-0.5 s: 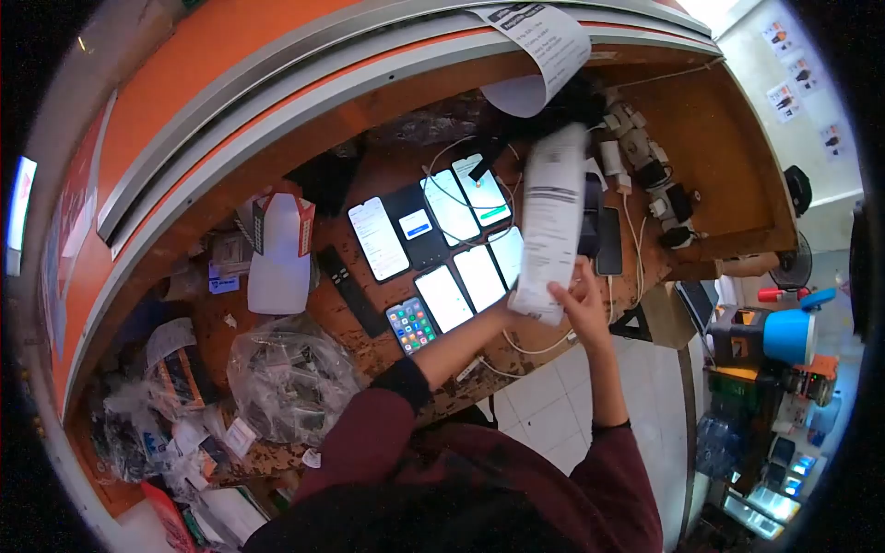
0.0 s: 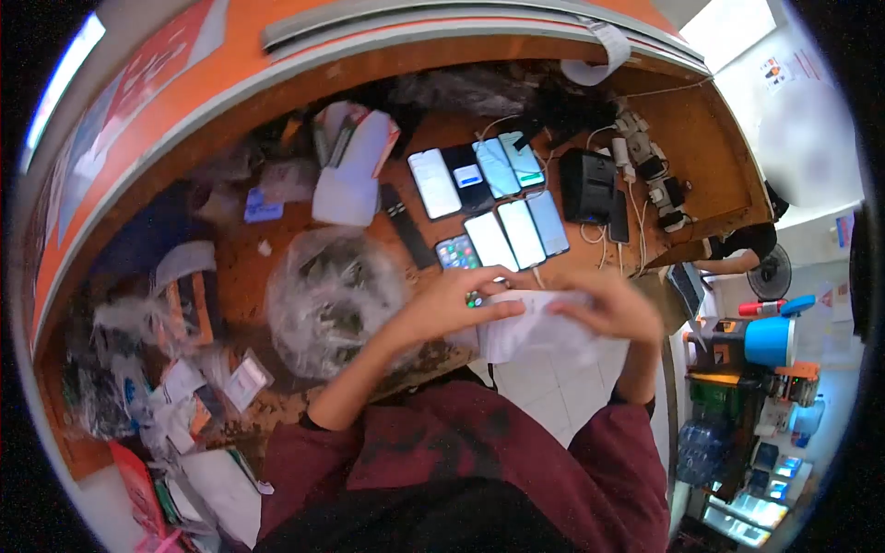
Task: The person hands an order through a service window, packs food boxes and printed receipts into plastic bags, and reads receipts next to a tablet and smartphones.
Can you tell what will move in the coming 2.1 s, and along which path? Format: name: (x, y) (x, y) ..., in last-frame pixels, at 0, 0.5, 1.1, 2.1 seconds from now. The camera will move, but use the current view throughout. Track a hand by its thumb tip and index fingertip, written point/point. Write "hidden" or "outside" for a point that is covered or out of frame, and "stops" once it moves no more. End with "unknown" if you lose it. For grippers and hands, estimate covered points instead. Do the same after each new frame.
long white printed receipt: (536, 326) (330, 425) (296, 415) outside
left hand: (512, 298)/(509, 258) (322, 395)/(325, 386) (267, 377)/(272, 371) outside
right hand: (558, 309)/(553, 292) (368, 403)/(362, 363) (414, 325)/(397, 323) outside

